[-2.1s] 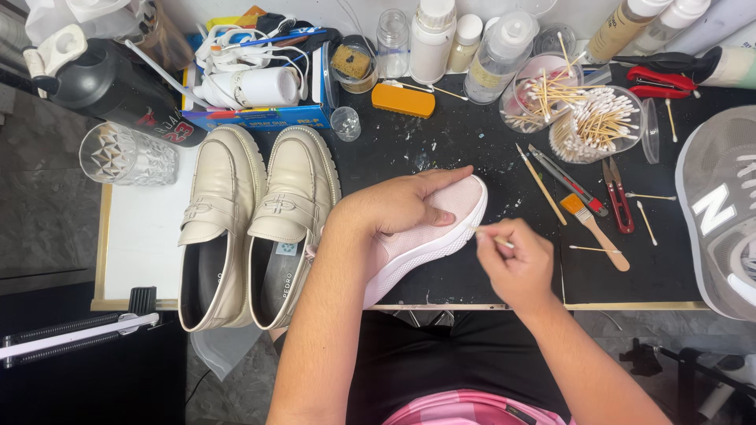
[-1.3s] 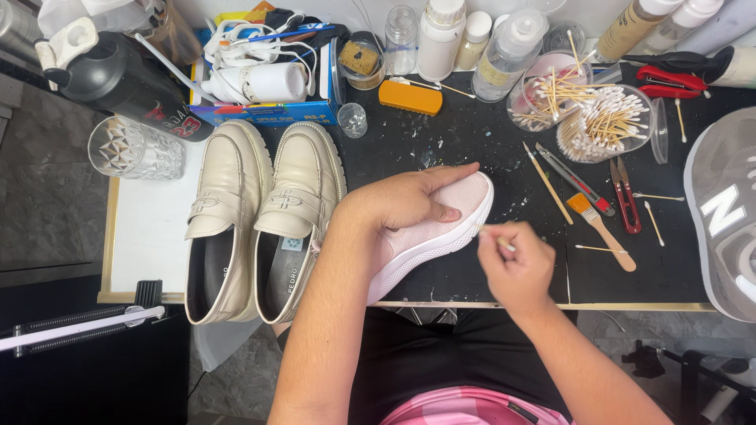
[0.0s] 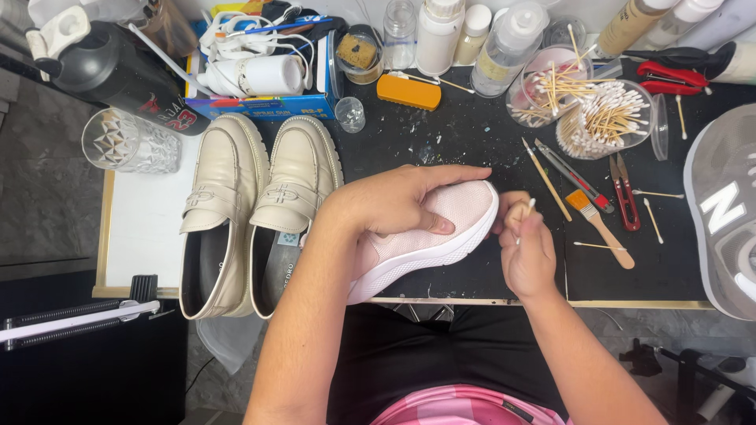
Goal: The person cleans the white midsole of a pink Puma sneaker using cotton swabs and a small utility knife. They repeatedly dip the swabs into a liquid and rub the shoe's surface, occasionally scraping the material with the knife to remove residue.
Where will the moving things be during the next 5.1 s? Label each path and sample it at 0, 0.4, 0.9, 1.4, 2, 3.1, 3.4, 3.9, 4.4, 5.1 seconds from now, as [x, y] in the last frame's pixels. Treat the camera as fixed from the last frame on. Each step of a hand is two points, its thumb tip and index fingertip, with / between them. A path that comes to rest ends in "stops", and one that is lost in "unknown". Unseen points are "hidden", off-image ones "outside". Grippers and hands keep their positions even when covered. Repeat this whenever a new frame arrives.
pink sneaker with white sole: [413, 240] [421, 241] [428, 242] [428, 240] [397, 236] [407, 224] stops
wooden cotton swab: [524, 221] [524, 232] [524, 232] [522, 222] [518, 196] [609, 149] hidden hidden hidden hidden
left hand: [443, 235]/[487, 171] [447, 246]/[485, 158] [452, 251]/[480, 158] [462, 237]/[486, 158] [433, 212]/[464, 165] [458, 152]/[454, 149] [422, 136]/[411, 148] [422, 142]/[413, 154] [427, 148]/[416, 156] [427, 152]/[415, 156]
right hand: [537, 209]/[516, 230] [461, 265]/[505, 233] [476, 256]/[508, 234] [477, 238]/[500, 224] [514, 198]/[509, 204] [598, 147]/[604, 151] [564, 147]/[579, 132] [623, 124]/[623, 115] [602, 126]/[606, 118] [635, 47]/[629, 37]

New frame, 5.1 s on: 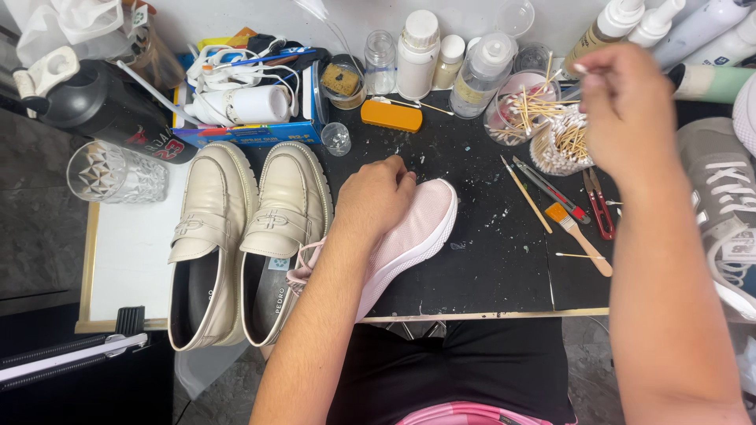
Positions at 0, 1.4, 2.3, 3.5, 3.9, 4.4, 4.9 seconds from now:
wooden cotton swab: [594, 74] [540, 54] [528, 54] [455, 240] [457, 250] stops
left hand: [411, 177]/[400, 180] [412, 181]/[398, 182] [406, 180]/[391, 182] [444, 189]/[455, 181] stops
right hand: [592, 80]/[586, 71] [493, 62]/[499, 42] [517, 61]/[519, 51] [455, 250]/[456, 231] [449, 253]/[452, 245] [450, 240]/[453, 236] [446, 246]/[447, 243]

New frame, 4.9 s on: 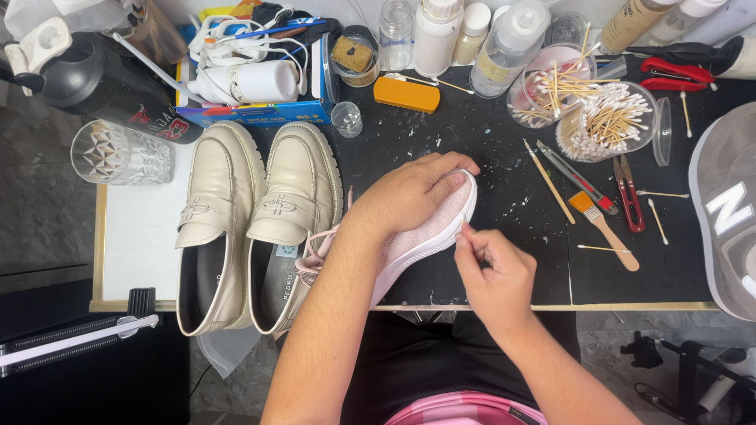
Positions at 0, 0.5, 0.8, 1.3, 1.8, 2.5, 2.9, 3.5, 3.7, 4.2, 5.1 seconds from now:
wooden cotton swab: [472, 241] [471, 240] [471, 243] [475, 235] [473, 239] [476, 236] [470, 232] [464, 227] [475, 219] [476, 221] [478, 210]
left hand: [462, 178]/[475, 169] [463, 180]/[474, 170] [463, 181]/[474, 169] [462, 179]/[473, 168] [461, 179]/[471, 169] [467, 167]/[478, 158] [468, 164]/[479, 154] [462, 164]/[472, 155] stops
right hand: [460, 237]/[462, 234] [458, 238]/[458, 237] [458, 241]/[459, 238] [465, 231]/[466, 226] [461, 237]/[463, 234] [462, 231]/[467, 228] [460, 227]/[463, 222] [455, 223]/[465, 227] [463, 218]/[467, 212] [470, 229]/[462, 207] [471, 212]/[465, 203]

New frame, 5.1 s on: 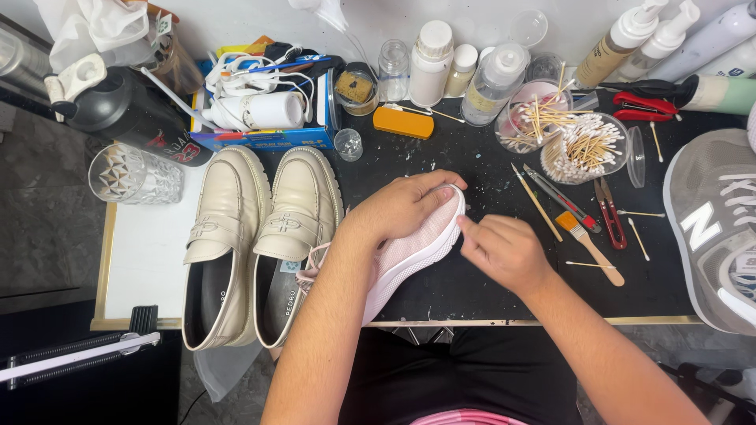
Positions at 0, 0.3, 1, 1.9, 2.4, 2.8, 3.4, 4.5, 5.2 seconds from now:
wooden cotton swab: [471, 231] [465, 240] [466, 234] [460, 247] [460, 244] [467, 233] [474, 226] [469, 236] [473, 226]

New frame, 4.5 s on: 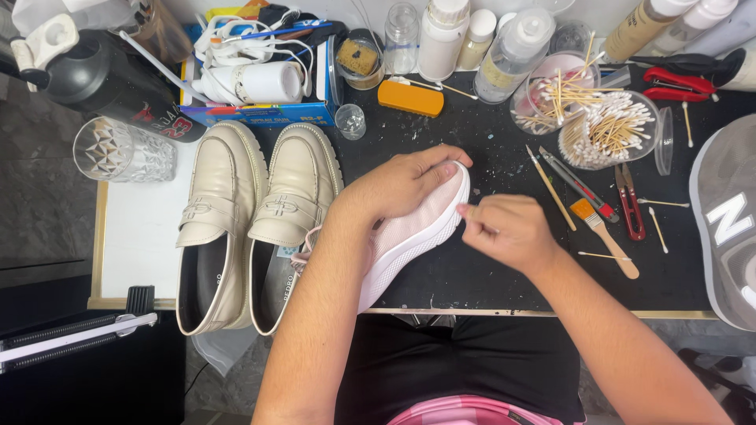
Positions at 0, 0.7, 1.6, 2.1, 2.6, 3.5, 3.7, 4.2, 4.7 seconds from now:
wooden cotton swab: [476, 220] [480, 208] [491, 182] [581, 108] [557, 29] [479, 219] [467, 233] [462, 229] [475, 205]
left hand: [456, 169]/[468, 162] [457, 169]/[469, 161] [455, 170]/[467, 162] [459, 222]/[469, 165] [457, 220]/[467, 161] [454, 165]/[469, 154] stops
right hand: [464, 215]/[465, 216] [465, 205]/[474, 209] [489, 191]/[489, 171] [577, 103]/[588, 102] [560, 38]/[563, 39] [483, 221]/[470, 202] [469, 235]/[452, 215] [454, 234]/[449, 210] [472, 211]/[461, 193]

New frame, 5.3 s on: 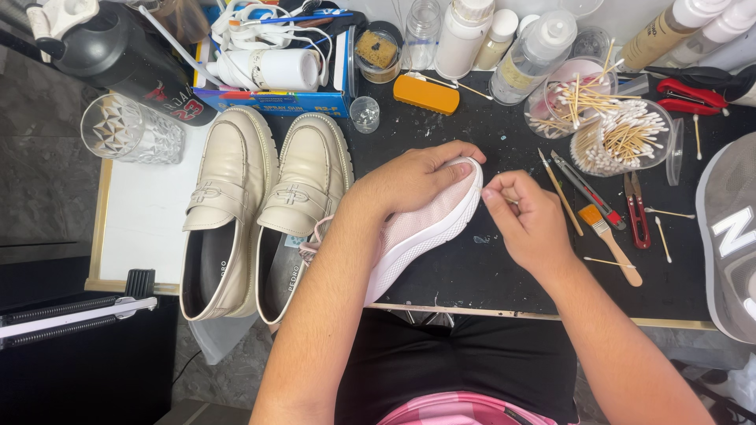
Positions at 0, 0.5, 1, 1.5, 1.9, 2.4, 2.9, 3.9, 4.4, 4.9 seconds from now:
wooden cotton swab: [503, 199] [501, 201] [508, 194] [503, 200] [504, 200] [483, 232] [489, 230] [502, 226] [505, 217] [508, 215]
left hand: [471, 168]/[483, 156] [471, 170]/[483, 158] [471, 170]/[482, 161] [473, 171]/[484, 160] [472, 170]/[484, 158] [471, 168]/[484, 156] [470, 169]/[483, 157] [450, 159]/[448, 145] [392, 274]/[374, 238] [376, 230]/[368, 225]
right hand: [488, 193]/[491, 193] [484, 197]/[488, 198] [489, 192]/[496, 195] [484, 196]/[490, 198] [483, 196]/[490, 200] [471, 222]/[480, 228] [473, 219]/[483, 226] [509, 215]/[503, 230] [508, 215]/[503, 219] [508, 214]/[503, 217]

